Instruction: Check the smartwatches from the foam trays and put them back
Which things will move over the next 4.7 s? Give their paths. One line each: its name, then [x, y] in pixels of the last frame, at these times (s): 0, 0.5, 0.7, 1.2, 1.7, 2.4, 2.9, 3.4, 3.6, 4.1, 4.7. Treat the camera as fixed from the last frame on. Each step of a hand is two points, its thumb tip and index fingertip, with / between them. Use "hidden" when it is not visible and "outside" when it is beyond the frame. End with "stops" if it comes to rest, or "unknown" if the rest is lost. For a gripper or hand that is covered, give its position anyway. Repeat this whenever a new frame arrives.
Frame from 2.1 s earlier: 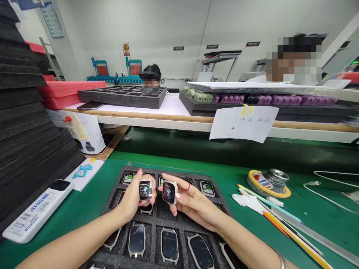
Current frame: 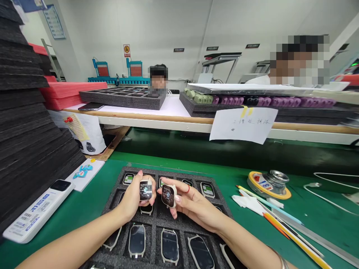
silver smartwatch: [146, 190] [154, 187] [157, 184] [159, 187] [150, 185] [151, 188] stops
silver smartwatch: [168, 195] [177, 183] [177, 185] [176, 187] [170, 188] [169, 192] [169, 193] [169, 189] stops
left hand: [146, 170]/[154, 191] [152, 168]/[162, 182] [158, 181]/[163, 178] [162, 188]/[166, 181] [159, 186]/[154, 185] [160, 188]/[158, 186] [160, 186]/[157, 186] [161, 187]/[158, 186] [161, 187]/[157, 186] [162, 188]/[158, 187] [164, 191]/[158, 186]
right hand: [174, 197]/[161, 179] [181, 177]/[169, 169] [179, 179]/[169, 175] [175, 185]/[166, 175] [174, 191]/[164, 174] [174, 194]/[164, 179] [174, 194]/[164, 177] [174, 192]/[163, 175] [174, 193]/[163, 175] [174, 194]/[163, 176] [175, 189]/[164, 174]

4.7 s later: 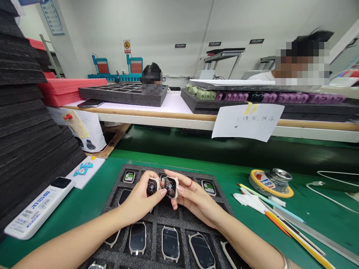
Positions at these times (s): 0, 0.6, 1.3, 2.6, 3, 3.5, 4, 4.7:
silver smartwatch: [153, 187] [162, 187] [162, 187] [168, 210] stops
silver smartwatch: [171, 187] [178, 184] [177, 186] hidden [194, 214] stops
silver smartwatch: [123, 197] [123, 197] [123, 197] hidden [123, 199] [150, 194] [144, 194] [143, 194]
silver smartwatch: [148, 205] [148, 205] [148, 205] [148, 205] [147, 208] [179, 190] [171, 194] [170, 196]
left hand: [164, 189]/[159, 184] [160, 180]/[168, 175] [167, 187]/[170, 175] [148, 185]/[145, 187] [130, 201]/[125, 196] [164, 177]/[161, 189] [146, 166]/[154, 195] [145, 168]/[152, 194]
right hand: [175, 187]/[165, 172] [178, 181]/[170, 172] [176, 185]/[170, 175] [159, 204]/[154, 194] [144, 214]/[143, 205] [174, 181]/[167, 178] [177, 193]/[165, 174] [176, 196]/[165, 180]

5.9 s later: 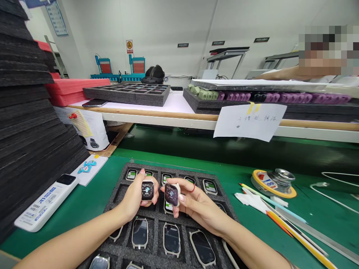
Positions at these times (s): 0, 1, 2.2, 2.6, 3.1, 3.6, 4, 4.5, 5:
silver smartwatch: [148, 191] [147, 190] [161, 188] [161, 188] [143, 191] [127, 193] [126, 191] [125, 194] [125, 194]
silver smartwatch: [172, 194] [172, 195] [179, 189] [178, 190] [164, 191] [147, 196] [148, 200] stops
silver smartwatch: [232, 254] [232, 254] [232, 254] [232, 254] [232, 254] [234, 255] [236, 257] [238, 258] [240, 234]
left hand: [150, 168]/[156, 192] [150, 169]/[156, 192] [164, 186]/[170, 179] [166, 185]/[170, 180] [148, 192]/[150, 178] [129, 189]/[134, 181] [129, 203]/[134, 180] [191, 256]/[191, 235] [219, 257]/[201, 239]
right hand: [179, 197]/[168, 182] [178, 195]/[167, 182] [178, 187]/[169, 176] [178, 187]/[169, 176] [161, 197]/[158, 178] [146, 205]/[141, 185] [193, 221]/[183, 207] [234, 248]/[237, 251] [233, 221]/[221, 211]

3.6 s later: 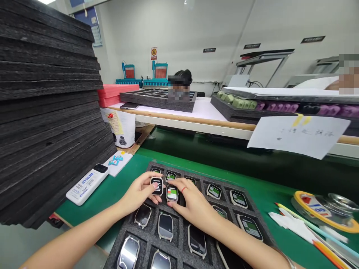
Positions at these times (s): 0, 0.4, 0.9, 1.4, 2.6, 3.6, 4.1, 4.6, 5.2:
silver smartwatch: [230, 258] [230, 258] [230, 258] [241, 252] [176, 200] [175, 201] stops
silver smartwatch: outside outside outside [286, 246] [208, 202] [208, 204] stops
left hand: [160, 182]/[162, 177] [156, 196]/[161, 176] [222, 256]/[220, 238] [257, 261]/[235, 241] [179, 175]/[188, 202] [177, 173]/[186, 202] [178, 173]/[186, 202] [180, 175]/[185, 204] [181, 178]/[185, 203]
right hand: [172, 202]/[167, 182] [224, 225]/[212, 209] [270, 264]/[273, 268] [274, 231]/[257, 221] [214, 202]/[196, 185] [216, 211]/[195, 187] stops

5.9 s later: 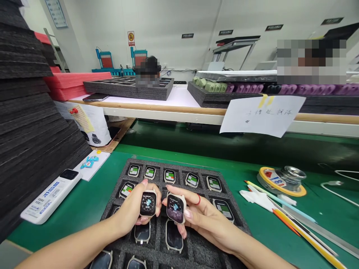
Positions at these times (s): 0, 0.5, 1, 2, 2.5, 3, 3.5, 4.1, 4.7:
silver smartwatch: [148, 203] [147, 202] [160, 195] [162, 199] [164, 202] [205, 247] [201, 229] [197, 208] [197, 208]
silver smartwatch: [176, 208] [175, 206] [182, 194] [181, 200] [189, 203] [240, 255] [223, 205] stops
silver smartwatch: [142, 231] [142, 231] [142, 231] [142, 231] [142, 231] [142, 231] [142, 235] [145, 195] [150, 184]
silver smartwatch: [174, 235] [174, 235] [174, 235] [174, 235] [174, 235] [174, 237] [173, 239] [171, 204] [175, 184]
dark foam watch tray: [172, 216] [172, 216] [172, 216] [172, 216] [172, 216] [172, 216] [172, 216] [170, 189] [167, 189]
left hand: [153, 178]/[159, 203] [151, 176]/[156, 202] [158, 178]/[171, 184] [169, 199]/[172, 191] [164, 193]/[174, 191] outside/[214, 227] [145, 221]/[143, 222] [153, 197]/[148, 192] [151, 158]/[160, 183]
right hand: [184, 212]/[166, 189] [183, 208]/[167, 186] [186, 190]/[175, 179] [179, 197]/[171, 187] [191, 205]/[180, 184] [249, 264]/[227, 235] [169, 245]/[173, 229] [166, 208]/[167, 202] [180, 180]/[168, 165]

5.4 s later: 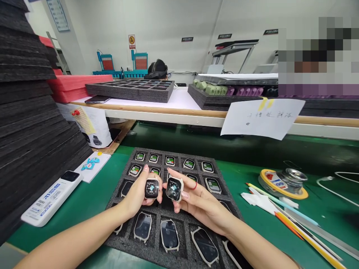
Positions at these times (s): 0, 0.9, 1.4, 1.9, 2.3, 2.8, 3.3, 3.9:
silver smartwatch: [151, 188] [150, 187] [150, 187] [151, 187] [150, 187] [155, 185] [163, 185] [163, 185]
silver smartwatch: [174, 188] [175, 190] [174, 191] [174, 191] [174, 192] [179, 186] [182, 187] [181, 187]
left hand: [152, 163]/[160, 188] [152, 165]/[159, 187] [151, 167]/[158, 189] [152, 167]/[159, 188] [152, 167]/[159, 187] [153, 163]/[164, 182] [162, 179]/[170, 176] [169, 185]/[171, 177]
right hand: [181, 192]/[168, 170] [181, 194]/[170, 175] [181, 193]/[170, 174] [180, 194]/[168, 174] [181, 194]/[168, 175] [182, 182]/[171, 170] [183, 180]/[174, 175] [179, 185]/[173, 175]

